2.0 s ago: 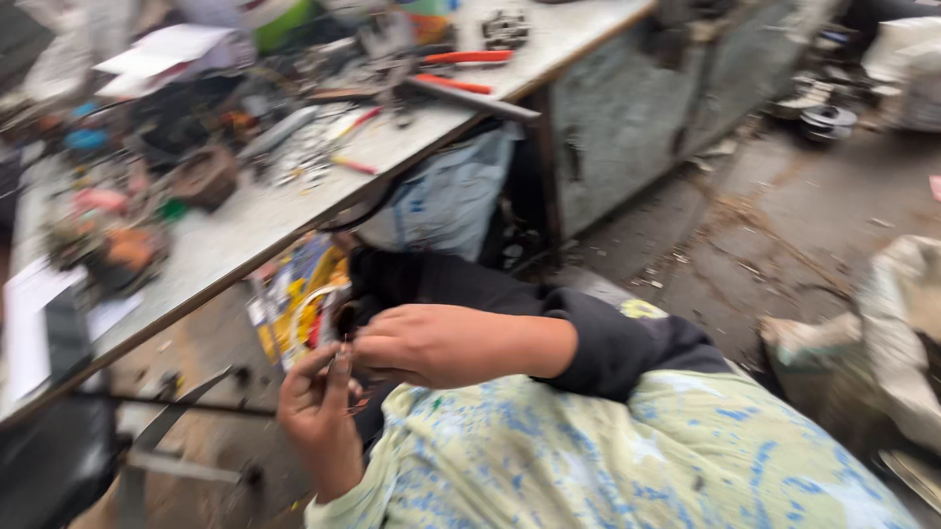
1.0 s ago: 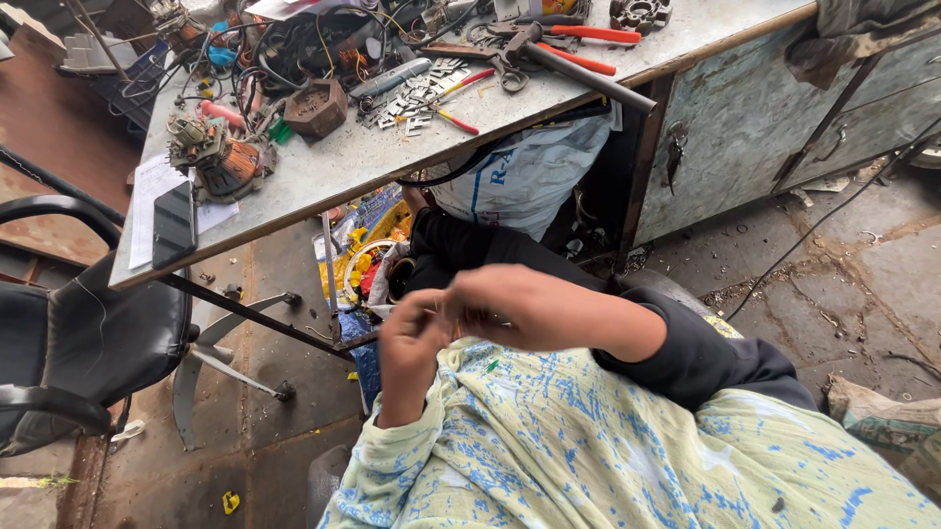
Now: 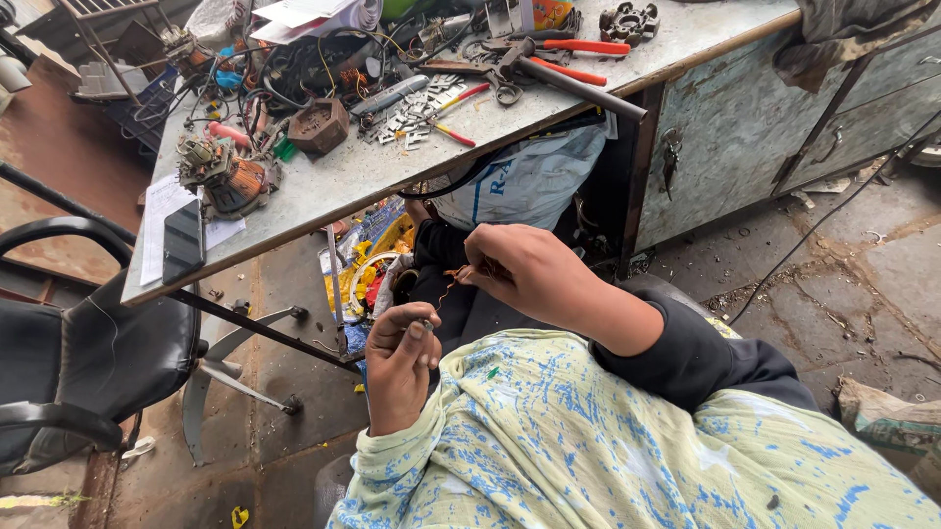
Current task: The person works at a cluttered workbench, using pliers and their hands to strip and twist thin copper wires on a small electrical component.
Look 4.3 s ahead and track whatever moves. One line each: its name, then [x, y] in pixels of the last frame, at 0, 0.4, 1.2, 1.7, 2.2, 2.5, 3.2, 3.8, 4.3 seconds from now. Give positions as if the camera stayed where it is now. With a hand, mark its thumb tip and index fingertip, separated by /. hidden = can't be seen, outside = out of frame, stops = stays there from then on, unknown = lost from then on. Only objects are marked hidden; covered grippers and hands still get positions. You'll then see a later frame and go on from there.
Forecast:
tangle of thin copper wire: [462, 276] [464, 324] [445, 301] [443, 288] [453, 265] [443, 301] [465, 286] [459, 307] [464, 302]
tiny dark coil core: [426, 325] [438, 328] [408, 314] [408, 311] [415, 306] [420, 303] [422, 302] [423, 301] hidden
left hand: [412, 324]/[423, 314] [461, 327]/[456, 307] [400, 319]/[400, 305] [405, 314]/[404, 301] [416, 308]/[418, 296] [411, 310]/[409, 297] [438, 317]/[449, 305] [407, 304]/[412, 292] [443, 301]/[447, 293]
right hand: [463, 286]/[479, 259] [455, 353]/[450, 318] [434, 326]/[458, 286] [443, 306]/[458, 274] [454, 268]/[458, 238] [441, 319]/[455, 295] [454, 300]/[468, 283] [465, 323]/[470, 305] [469, 313]/[459, 301]

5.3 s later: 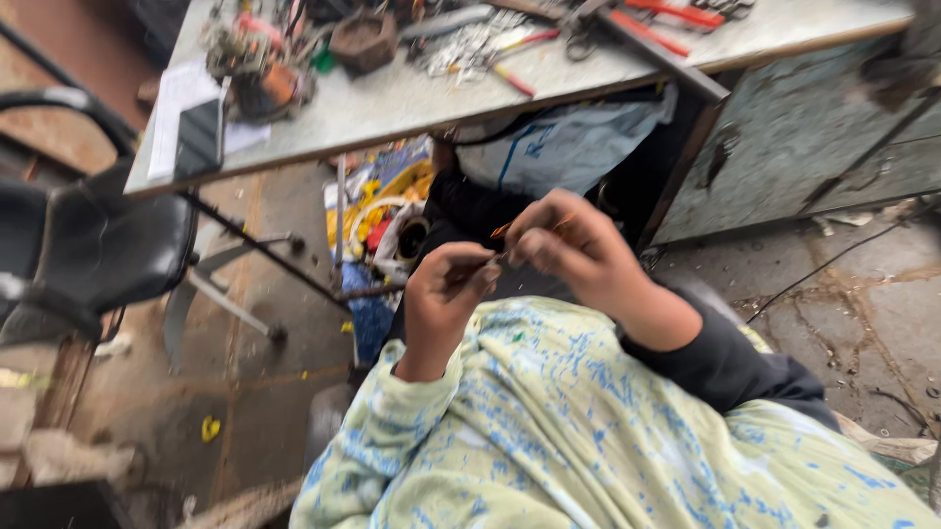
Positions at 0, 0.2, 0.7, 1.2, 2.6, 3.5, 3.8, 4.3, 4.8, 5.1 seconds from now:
left hand: [491, 273]/[485, 259] [487, 270]/[477, 256] [486, 268]/[484, 254] [450, 260]/[449, 254] [381, 245]/[398, 227] [440, 252]/[463, 220] [377, 251]/[394, 211] [417, 249]/[442, 222] [443, 262]/[469, 241] [394, 283]/[409, 234]
right hand: [528, 238]/[520, 236] [532, 242]/[529, 244] [554, 206]/[549, 214] [670, 125]/[676, 137] [450, 339]/[413, 315] [455, 295]/[439, 235] [438, 379]/[397, 314] [453, 306]/[444, 283] [434, 392]/[385, 357] [414, 334]/[377, 278]

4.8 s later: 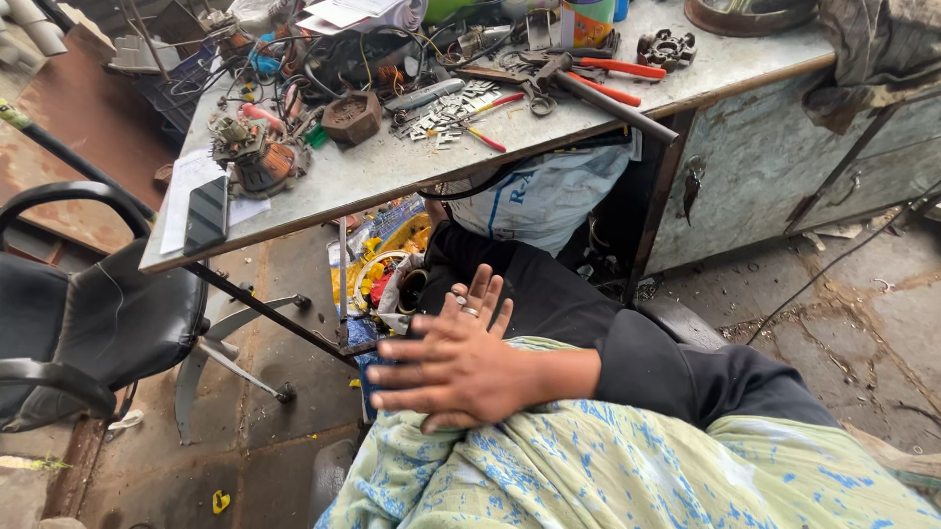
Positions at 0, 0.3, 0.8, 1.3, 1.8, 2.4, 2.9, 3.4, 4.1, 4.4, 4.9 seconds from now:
small copper-wound coil with wire leads: hidden hidden hidden hidden hidden hidden hidden [396, 100] [428, 288] [444, 307] [449, 318]
left hand: [437, 305]/[460, 283] [392, 327]/[404, 281] [387, 301]/[397, 294] [437, 314]/[434, 302] [421, 313]/[423, 299] [414, 291]/[417, 283] [418, 294]/[422, 287] [410, 291]/[414, 283] [421, 301]/[418, 282] [446, 322]/[431, 296] [443, 324]/[438, 308]
right hand: [431, 425]/[383, 394] [410, 372]/[374, 323] [453, 326]/[418, 287] [451, 316]/[429, 296] [521, 144]/[509, 120] [450, 146]/[443, 141] [399, 92]/[384, 65] [404, 109]/[399, 104] [464, 285]/[441, 274] [468, 308]/[456, 289] [487, 293]/[486, 283]

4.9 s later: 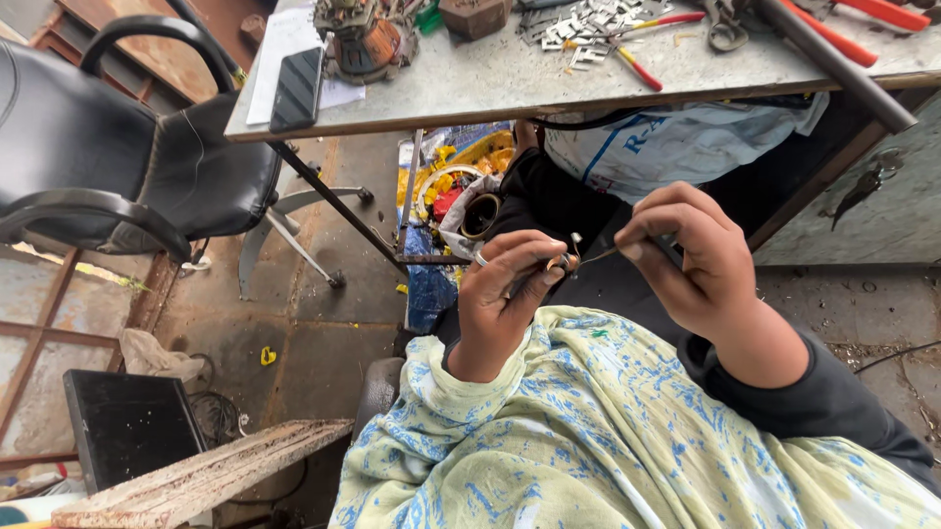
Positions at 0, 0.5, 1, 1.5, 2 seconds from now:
small copper-wound coil with wire leads: [566, 263] [562, 270] [542, 252] [552, 251] [528, 241]
left hand: [555, 268]/[556, 247] [554, 279]/[559, 252] [527, 253]/[531, 239] [551, 261]/[532, 250] [514, 243]/[514, 231]
right hand: [624, 245]/[629, 234] [608, 252]/[587, 229] [594, 278]/[590, 263] [595, 280]/[597, 267] [566, 300]/[569, 290]

